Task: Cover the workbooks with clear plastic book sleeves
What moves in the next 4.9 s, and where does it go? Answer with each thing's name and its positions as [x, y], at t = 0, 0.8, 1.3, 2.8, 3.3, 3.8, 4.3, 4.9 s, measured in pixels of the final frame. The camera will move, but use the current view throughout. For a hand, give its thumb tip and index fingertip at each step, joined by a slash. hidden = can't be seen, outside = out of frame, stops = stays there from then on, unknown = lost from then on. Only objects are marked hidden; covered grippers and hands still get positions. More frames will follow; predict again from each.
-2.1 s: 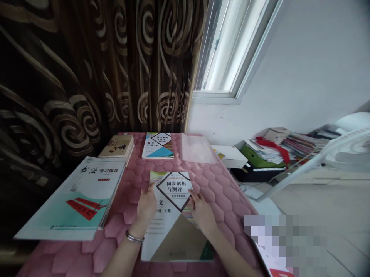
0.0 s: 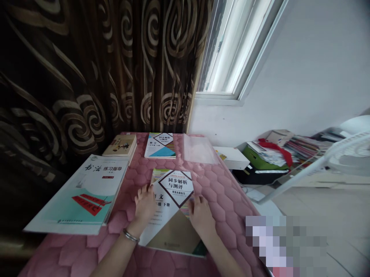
left hand: [152, 192]/[152, 185] [168, 199]/[172, 187] [156, 184]/[154, 174] [199, 263]/[207, 252] [200, 263]/[205, 251] [198, 263]/[205, 247] [164, 229]/[171, 211] [166, 230]/[171, 211]
right hand: [191, 201]/[191, 196] [188, 191]/[186, 186] [186, 193]/[186, 186] [171, 196]/[169, 182] [143, 199]/[146, 181] [177, 188]/[175, 176] [191, 211]/[193, 199] [183, 209]/[179, 205]

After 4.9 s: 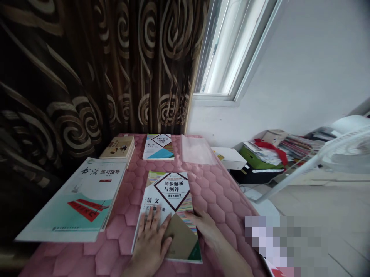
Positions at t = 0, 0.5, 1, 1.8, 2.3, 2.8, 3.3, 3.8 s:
white and tan Chinese workbook: [168, 214] [180, 185] [169, 212] [171, 213] stops
left hand: [166, 234]/[170, 214] [165, 188]/[168, 178] [145, 182]/[145, 181] [169, 197]/[169, 185] [162, 203]/[161, 189] [136, 235]/[140, 224] [136, 245]/[143, 230] [139, 227]/[142, 233]
right hand: [183, 212]/[178, 208] [193, 189]/[185, 184] [187, 235]/[177, 223] [196, 251]/[184, 232] [196, 253]/[185, 239] [214, 236]/[209, 228] [219, 247]/[207, 237] [214, 233]/[210, 240]

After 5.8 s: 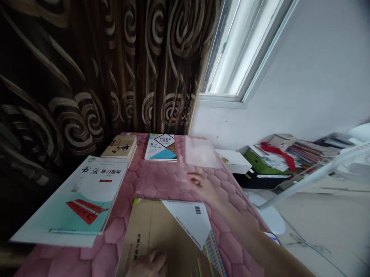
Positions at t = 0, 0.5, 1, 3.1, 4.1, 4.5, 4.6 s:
white and tan Chinese workbook: hidden [170, 241] [175, 245] [179, 229] [177, 222] stops
right hand: [190, 181]/[186, 178] outside/[194, 270] [205, 227]/[202, 235] [153, 211]/[157, 196] [153, 201]/[156, 190] [152, 202]/[154, 191] [151, 202]/[153, 191]

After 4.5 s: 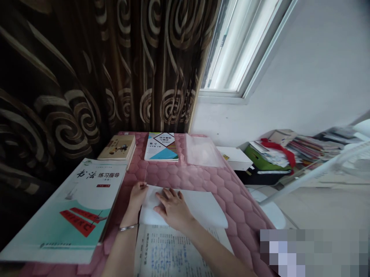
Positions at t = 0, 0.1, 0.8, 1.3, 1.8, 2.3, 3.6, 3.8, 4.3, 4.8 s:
left hand: [146, 187]/[147, 185] [146, 188]/[148, 185] [145, 188]/[148, 185] [146, 183]/[148, 183] [147, 187]/[147, 186] [147, 186]/[141, 183] [169, 180]/[168, 176] [169, 180]/[168, 176] [155, 182]/[157, 179] [147, 185]/[145, 183]
right hand: [154, 207]/[156, 194] [152, 208]/[154, 195] [148, 216]/[150, 200] [150, 206]/[151, 191] [185, 197]/[184, 190] [203, 199]/[200, 198] [210, 195]/[203, 193] [209, 193]/[203, 191] [207, 191]/[204, 189] [211, 192]/[208, 192]

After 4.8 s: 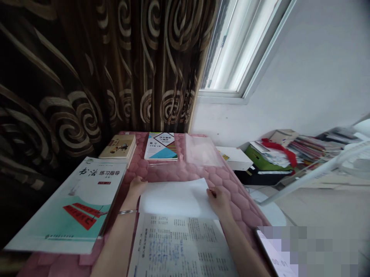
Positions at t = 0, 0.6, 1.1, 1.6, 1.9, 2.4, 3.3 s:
white and tan Chinese workbook: [179, 220] [179, 227] [178, 227] [179, 227] stops
clear plastic book sleeve: [175, 172] [177, 177] [178, 174] [181, 174] [181, 177] [180, 176] [181, 184]
left hand: [147, 183]/[145, 181] [148, 190]/[147, 190] [148, 191]/[146, 187] unknown
right hand: [209, 190]/[206, 191] [214, 200]/[210, 200] [216, 199]/[213, 197] [220, 198]/[217, 200] [219, 198]/[216, 201] [218, 197]/[214, 199] [218, 200]/[217, 204]

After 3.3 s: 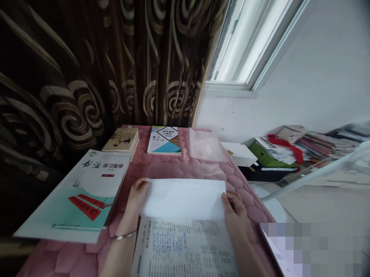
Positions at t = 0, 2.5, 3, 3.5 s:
white and tan Chinese workbook: [184, 222] [186, 227] [186, 226] [185, 230]
clear plastic book sleeve: [185, 178] [187, 193] [185, 196] [183, 200]
right hand: [223, 195]/[222, 198] [222, 199]/[225, 205] [221, 198]/[223, 203] [219, 202]/[222, 213]

